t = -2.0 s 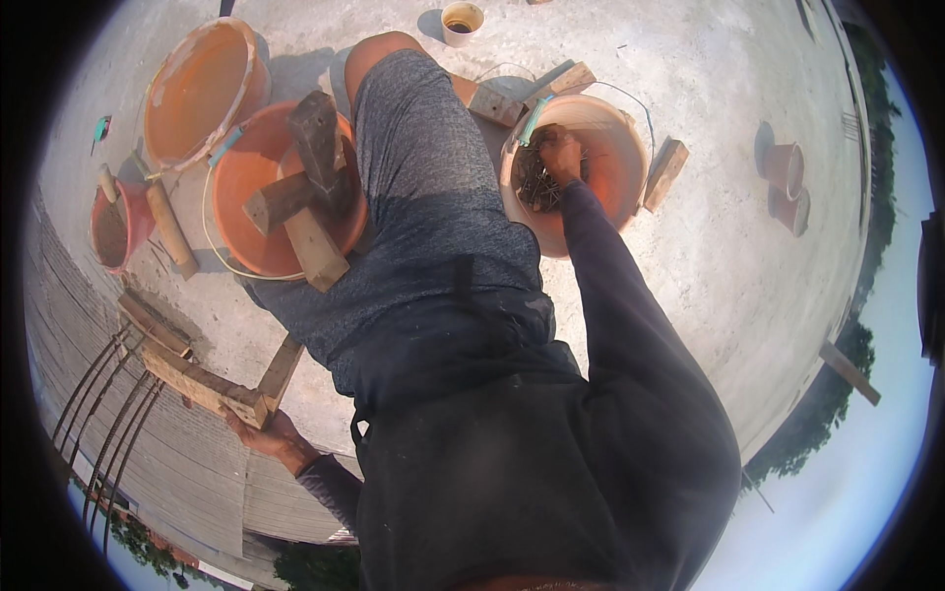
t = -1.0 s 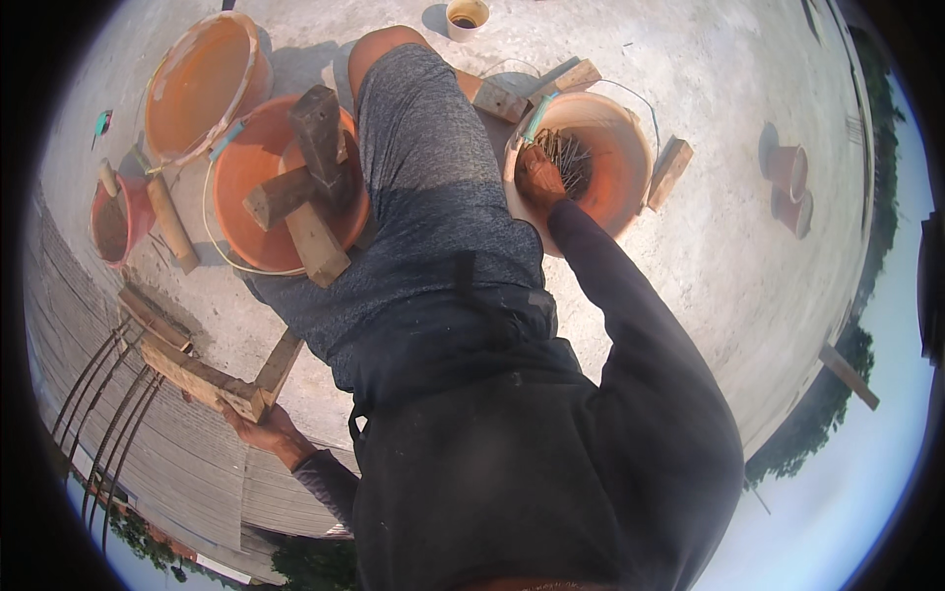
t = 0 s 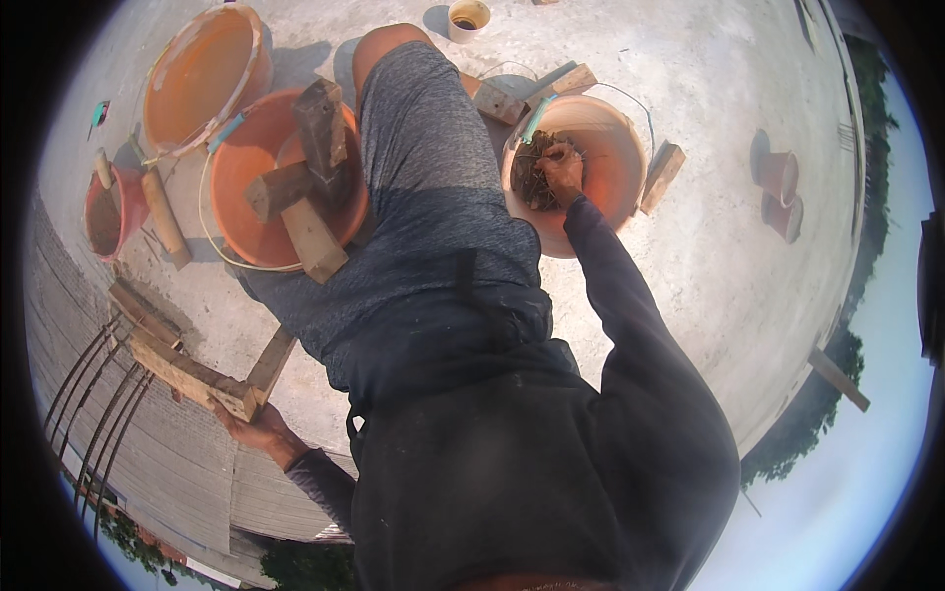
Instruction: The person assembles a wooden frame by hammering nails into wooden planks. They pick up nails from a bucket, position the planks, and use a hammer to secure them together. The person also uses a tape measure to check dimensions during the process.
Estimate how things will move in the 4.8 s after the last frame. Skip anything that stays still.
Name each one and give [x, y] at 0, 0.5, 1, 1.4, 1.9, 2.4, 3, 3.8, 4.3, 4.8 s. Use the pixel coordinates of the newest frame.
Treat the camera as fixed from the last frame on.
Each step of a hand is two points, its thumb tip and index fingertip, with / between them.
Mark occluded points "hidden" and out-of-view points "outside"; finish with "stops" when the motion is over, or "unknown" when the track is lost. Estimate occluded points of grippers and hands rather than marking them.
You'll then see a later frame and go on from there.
right hand: [539, 162]/[546, 156] [536, 162]/[542, 156] [523, 170]/[525, 160] [572, 156]/[569, 147] [540, 150]/[562, 146] [543, 188]/[544, 174] [570, 154]/[572, 148] [566, 176]/[567, 175] [559, 152]/[558, 142] [573, 174]/[573, 169]

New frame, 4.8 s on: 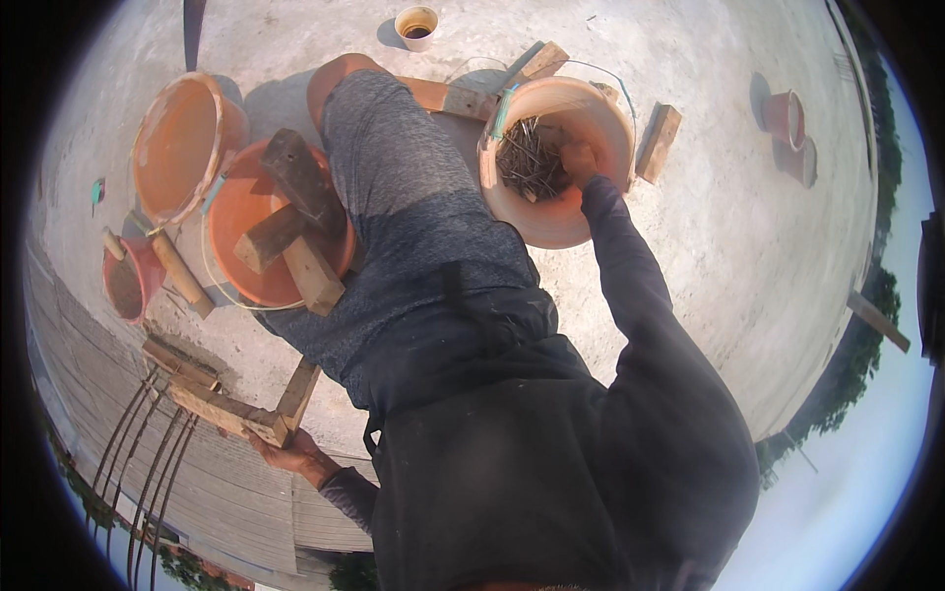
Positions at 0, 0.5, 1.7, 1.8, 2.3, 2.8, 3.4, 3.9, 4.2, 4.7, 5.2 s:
metal nail: hidden hidden hidden hidden hidden [237, 316] [266, 416] [269, 422] [266, 425] [273, 417] [278, 428]
left hand: [262, 424]/[248, 418] [250, 437]/[247, 421] [259, 434]/[254, 417] [260, 432]/[257, 415] [259, 416]/[260, 401] [252, 414]/[252, 397] [253, 415]/[249, 394] [262, 405]/[240, 397] [262, 404]/[245, 398] [281, 412]/[274, 406] [289, 425]/[290, 414]
right hand: [567, 155]/[566, 151] [567, 150]/[566, 143] [554, 143]/[560, 133] [555, 142]/[560, 131] [563, 121]/[566, 110] [238, 315]/[214, 306] [274, 411]/[256, 416] [277, 414]/[261, 425] [277, 417]/[262, 429] [276, 418]/[262, 429] [276, 430]/[265, 441]

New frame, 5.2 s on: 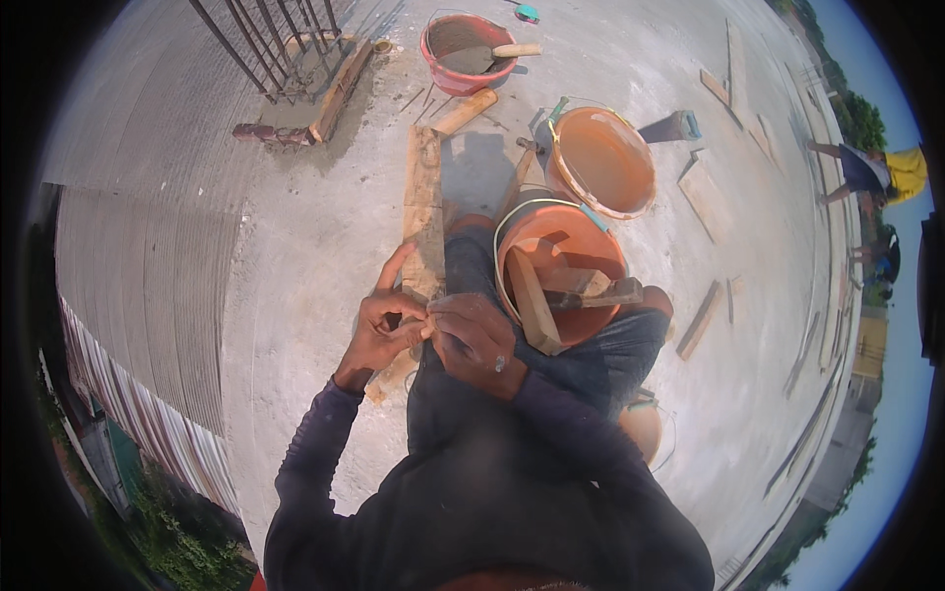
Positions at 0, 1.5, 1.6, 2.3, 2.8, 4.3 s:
hammer with wooden handle: [517, 176] [515, 160] [512, 159] [528, 324] [533, 332] [463, 219]
right hand: [435, 321]/[437, 315] [499, 154]/[502, 155] [499, 149]/[500, 151] [539, 374]/[544, 319] [534, 399]/[556, 324] [435, 203]/[440, 201]

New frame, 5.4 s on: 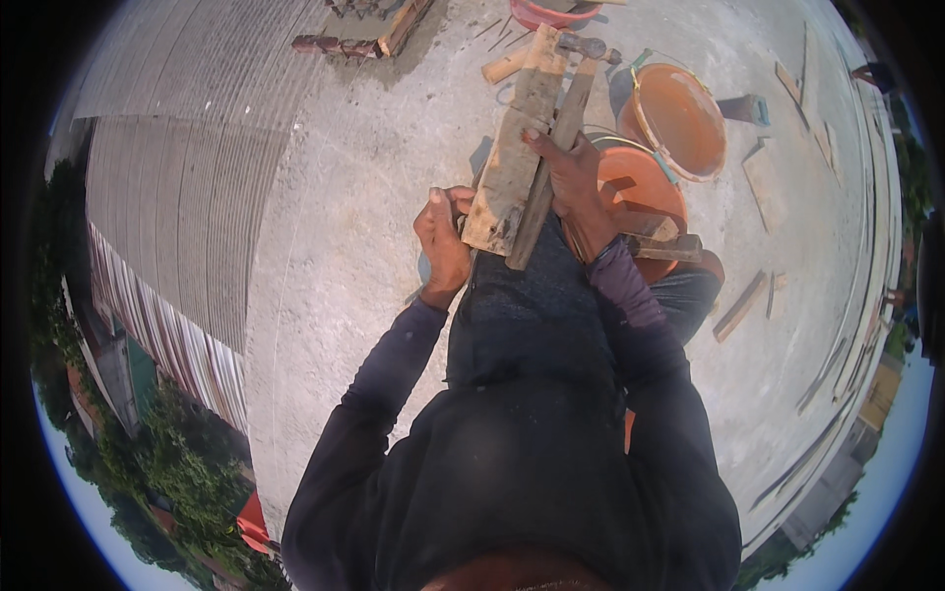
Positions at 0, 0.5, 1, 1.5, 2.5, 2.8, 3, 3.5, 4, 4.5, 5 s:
wooden plank frame: [515, 143] [522, 128] [522, 121] [528, 127] [521, 127] [524, 125] [526, 125] [525, 115] [518, 123] [526, 124] [530, 130]
hammer with wooden handle: [558, 148] [557, 136] [558, 131] [561, 135] [648, 239] [601, 273] [667, 313] [616, 290] [613, 275] [605, 271] [607, 279]
left hand: [432, 190]/[471, 194] [529, 173]/[502, 136] [523, 173]/[508, 127] [529, 175]/[506, 131] [520, 169]/[498, 132] [520, 168]/[504, 126] [524, 169]/[510, 126] [513, 165]/[494, 119] [512, 167]/[492, 124] [516, 166]/[498, 128] [521, 161]/[508, 127]
right hand: [529, 131]/[532, 117] [532, 130]/[536, 114] [538, 124]/[540, 109] [544, 128]/[545, 117] [634, 275]/[646, 242] [598, 317]/[616, 255] [627, 343]/[650, 277] [619, 313]/[600, 258] [610, 310]/[616, 242] [602, 312]/[620, 255] [607, 316]/[627, 262]

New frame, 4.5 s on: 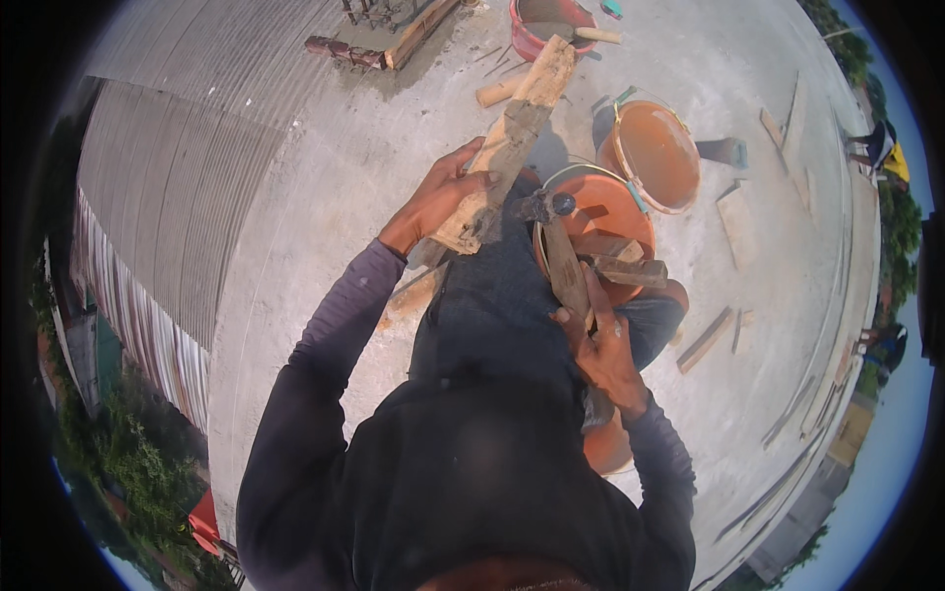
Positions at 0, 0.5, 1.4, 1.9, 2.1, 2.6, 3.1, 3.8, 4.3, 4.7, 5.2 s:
wooden plank frame: [509, 142] [512, 147] [508, 152] [507, 151] [509, 151] [508, 148] [512, 147] [513, 150] [507, 145] [472, 127] [465, 124]
hammer with wooden handle: [569, 278] [569, 284] [656, 350] [609, 338] [566, 288] [621, 300] [690, 368] [567, 296] [562, 252] [543, 239] [497, 251]
left hand: [495, 177]/[483, 144] [500, 173]/[493, 144] [502, 178]/[502, 147] [502, 175]/[490, 142] [501, 175]/[487, 145] [500, 177]/[490, 145] [500, 178]/[496, 151] [505, 175]/[492, 142] [498, 176]/[482, 139] [471, 165]/[455, 135] [472, 161]/[444, 135]
right hand: [563, 317]/[583, 264] [568, 320]/[589, 269] [573, 370]/[593, 304] [557, 357]/[583, 294] [564, 322]/[572, 282] [580, 338]/[607, 283] [597, 344]/[615, 311] [548, 320]/[584, 267] [528, 281]/[568, 235] [535, 204]/[530, 207] [498, 215]/[489, 211]

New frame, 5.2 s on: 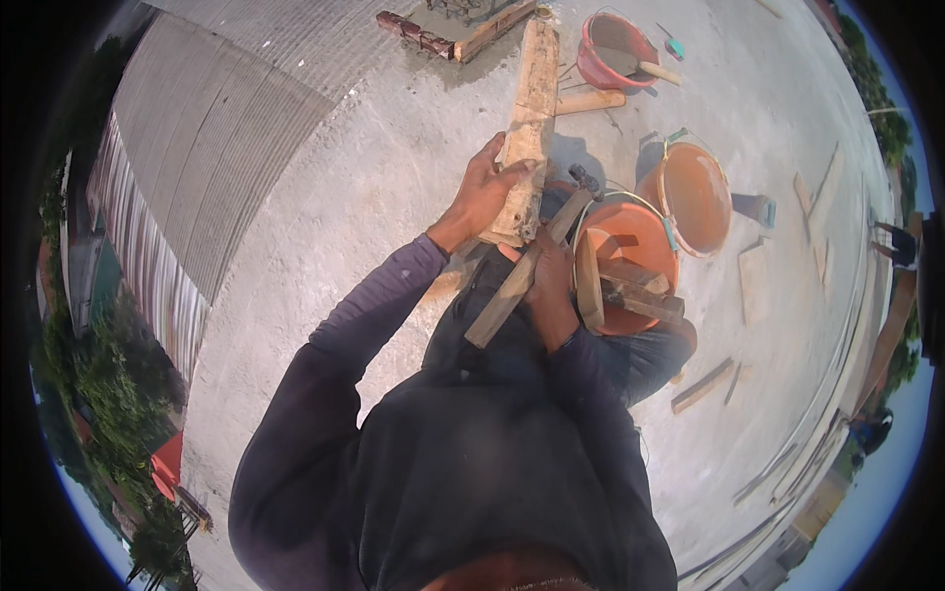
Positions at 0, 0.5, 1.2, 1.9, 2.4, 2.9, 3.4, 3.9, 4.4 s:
wooden plank frame: [529, 130] [554, 143] [535, 137] [533, 137] [516, 130] [509, 131] [520, 131] [522, 138] [535, 139]
hammer with wooden handle: [532, 259] [542, 253] [536, 258] [536, 258] [637, 273] [558, 289] [585, 279] [613, 298] [582, 291]
left hand: [531, 167]/[506, 136] [548, 176]/[538, 138] [533, 170]/[518, 138] [536, 168]/[528, 143] [520, 160]/[497, 135] [515, 158]/[493, 135] [530, 152]/[513, 127] [521, 162]/[512, 141] [533, 169]/[526, 142]
right hand: [540, 224]/[532, 218] [543, 224]/[529, 214] [541, 222]/[525, 212] [536, 219]/[528, 212] [613, 290]/[629, 264] [559, 323]/[588, 279] [572, 309]/[611, 262] [599, 328]/[624, 290] [573, 320]/[598, 282]

